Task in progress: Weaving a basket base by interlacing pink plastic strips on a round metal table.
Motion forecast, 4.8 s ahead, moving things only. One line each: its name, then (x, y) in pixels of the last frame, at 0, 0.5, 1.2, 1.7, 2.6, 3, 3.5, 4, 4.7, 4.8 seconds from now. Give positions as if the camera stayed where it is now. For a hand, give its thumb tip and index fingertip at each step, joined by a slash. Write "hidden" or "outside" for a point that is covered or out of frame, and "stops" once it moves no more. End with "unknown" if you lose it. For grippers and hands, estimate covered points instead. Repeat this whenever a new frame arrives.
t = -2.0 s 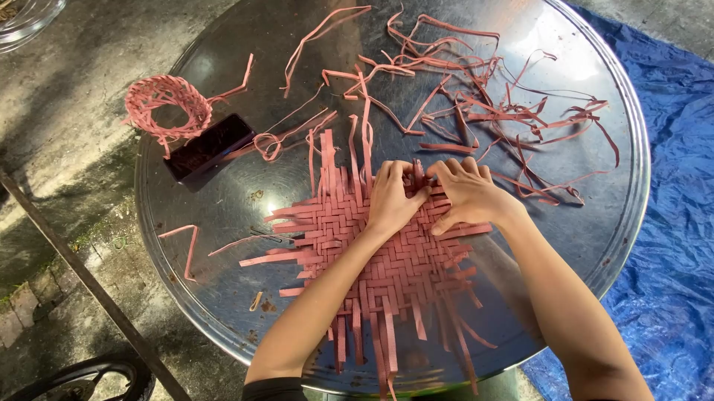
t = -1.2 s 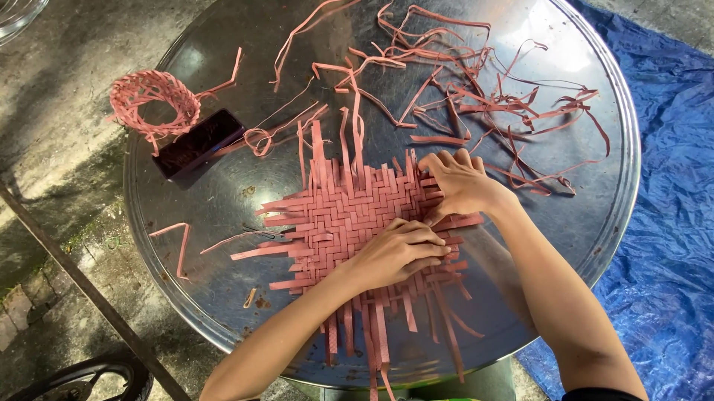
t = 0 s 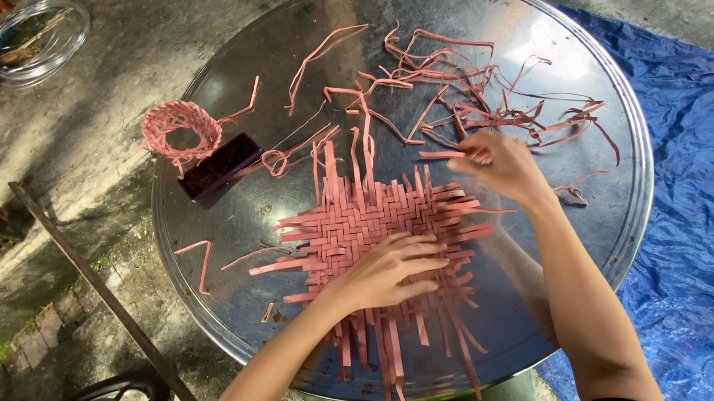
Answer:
thin pink plastic strip: hidden hidden (505, 180) (484, 150) (361, 225) (357, 207) (353, 208) (366, 203) (390, 179) (394, 178)
left hand: (437, 285)/(445, 266) (439, 294)/(445, 248) (441, 296)/(445, 249) (426, 271)/(429, 238) (358, 234)/(354, 236) (309, 215)/(303, 214) (312, 206)/(308, 209) (355, 206)/(348, 203) (333, 199)/(322, 182) (332, 198)/(318, 183)
right hand: (450, 165)/(460, 148) (471, 155)/(464, 147) (484, 158)/(493, 154) (466, 150)/(459, 148) (376, 235)/(365, 233) (412, 204)/(405, 204) (403, 244)/(387, 224) (384, 209)/(370, 185) (417, 180)/(409, 181) (415, 180)/(412, 184)

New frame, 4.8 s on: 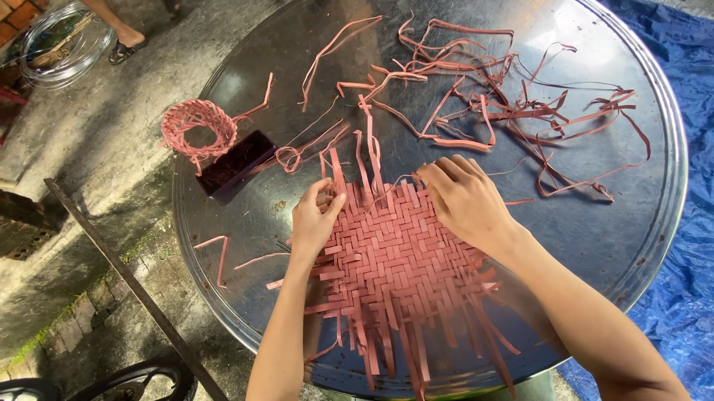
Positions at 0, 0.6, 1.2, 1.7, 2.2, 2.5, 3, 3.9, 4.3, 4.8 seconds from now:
thin pink plastic strip: (406, 176) (413, 189) (411, 189) (411, 186) (411, 187) (411, 186) (419, 187) (423, 189) (426, 199) (426, 201)
left hand: (344, 196)/(330, 181) (341, 194)/(331, 184) (335, 192)/(339, 184) (339, 189)/(343, 188) (345, 189)/(351, 170) (347, 193)/(360, 170) (364, 206)/(349, 185) (367, 203)/(358, 187) (359, 204)/(368, 203) (324, 197)/(306, 179)
right hand: (427, 178)/(424, 182) (417, 190)/(430, 198) (421, 190)/(437, 199) (429, 184)/(437, 193) (420, 190)/(420, 192) (423, 186)/(425, 190) (401, 181)/(404, 189) (390, 184)/(392, 195) (379, 192)/(380, 195) (383, 197)/(387, 202)

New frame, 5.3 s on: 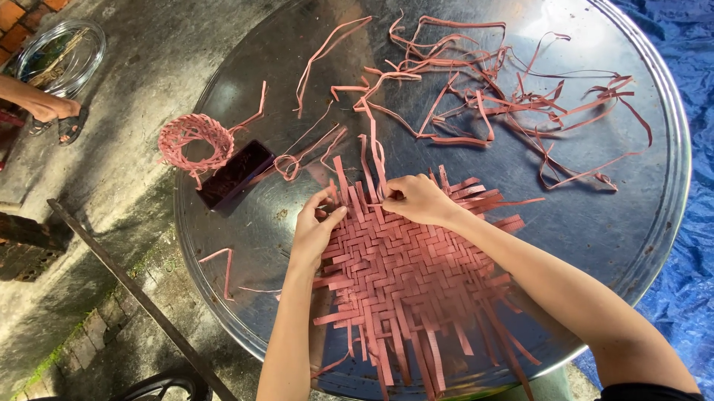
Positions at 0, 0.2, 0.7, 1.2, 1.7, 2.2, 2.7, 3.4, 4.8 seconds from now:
left hand: (347, 209)/(334, 189) (343, 207)/(331, 187) (345, 206)/(324, 187) (343, 207)/(340, 189) (339, 214)/(335, 211) (344, 203)/(339, 210) (347, 205)/(337, 222) (340, 205)/(336, 214) (340, 208)/(340, 211)
right hand: (385, 202)/(394, 206) (385, 202)/(393, 208) (387, 203)/(394, 208) (389, 203)/(393, 210) (389, 203)/(392, 211) (378, 208)/(385, 210) (384, 203)/(376, 207) (387, 206)/(371, 210) (385, 207)/(379, 203)

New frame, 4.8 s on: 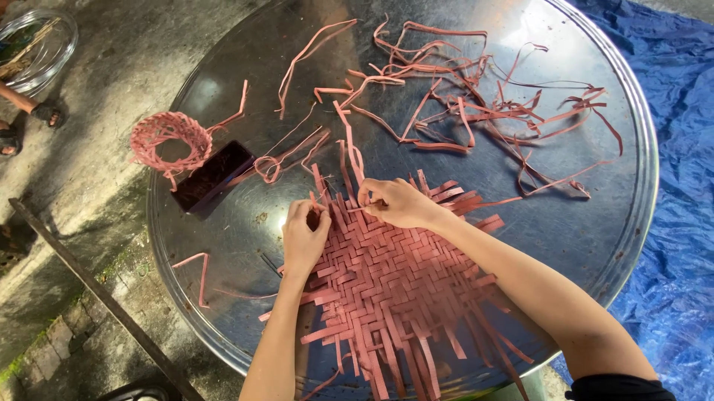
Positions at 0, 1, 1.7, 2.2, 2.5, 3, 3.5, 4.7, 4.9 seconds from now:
thin pink plastic strip: (415, 207) (412, 206) (411, 209) (411, 210) (410, 212) (403, 201) (399, 205) (402, 212) (405, 212)
left hand: (323, 212)/(324, 215) (311, 207)/(305, 203) (325, 211)/(317, 224) (337, 215)/(327, 230) (332, 211)/(325, 230) (352, 222)/(359, 196) (347, 217)/(356, 212) (346, 210)/(355, 214) (347, 212)/(348, 197)
right hand: (369, 211)/(363, 207) (362, 209)/(356, 210) (361, 211)/(355, 213) (361, 219)/(355, 222) (363, 220)/(355, 222) (383, 203)/(391, 205) (363, 184)/(360, 166) (369, 224)/(363, 231) (367, 233)/(364, 236)

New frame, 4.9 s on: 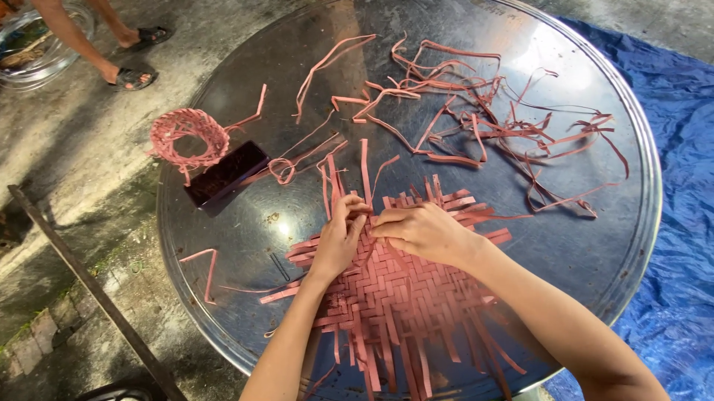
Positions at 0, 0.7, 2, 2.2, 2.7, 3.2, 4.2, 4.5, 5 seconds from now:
left hand: (361, 217)/(363, 202) (372, 226)/(371, 211) (397, 224)/(406, 201) (396, 220)/(408, 208) (381, 217)/(394, 221) (382, 221)/(393, 223) (384, 214)/(395, 214) (395, 222)/(398, 215) (408, 237)/(390, 218)
right hand: (382, 237)/(379, 240) (394, 221)/(390, 209) (422, 210)/(418, 206) (422, 213)/(422, 206) (403, 202)/(393, 192) (416, 222)/(405, 207) (412, 221)/(401, 226) (414, 214)/(408, 214) (424, 219)/(422, 212)

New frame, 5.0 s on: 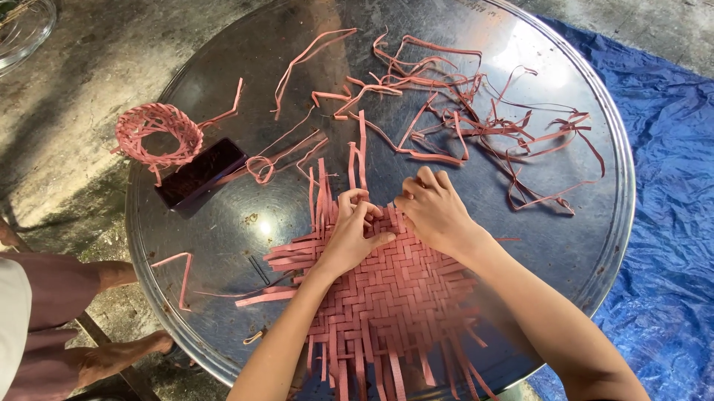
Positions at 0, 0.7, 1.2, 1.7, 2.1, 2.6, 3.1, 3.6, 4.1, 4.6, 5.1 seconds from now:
thin pink plastic strip: (404, 221) (402, 221) (410, 206) (405, 210) (403, 213) (403, 208) (401, 210) (408, 209) stops
left hand: (394, 237)/(376, 218) (394, 235)/(378, 224) (395, 234)/(406, 204) (389, 226)/(405, 213) (394, 223)/(402, 219) (391, 211)/(398, 211) (392, 210)/(396, 198) (399, 217)/(396, 205) (398, 219)/(398, 211) (396, 253)/(399, 225) (397, 254)/(399, 226)
right hand: (409, 218)/(407, 211) (409, 227)/(406, 219) (429, 199)/(431, 196) (406, 183)/(403, 169) (399, 197)/(391, 186) (413, 209)/(412, 211) (431, 237)/(400, 224) (427, 212)/(422, 194) (434, 186)/(430, 175) (480, 150)/(482, 140) (450, 167)/(455, 152)

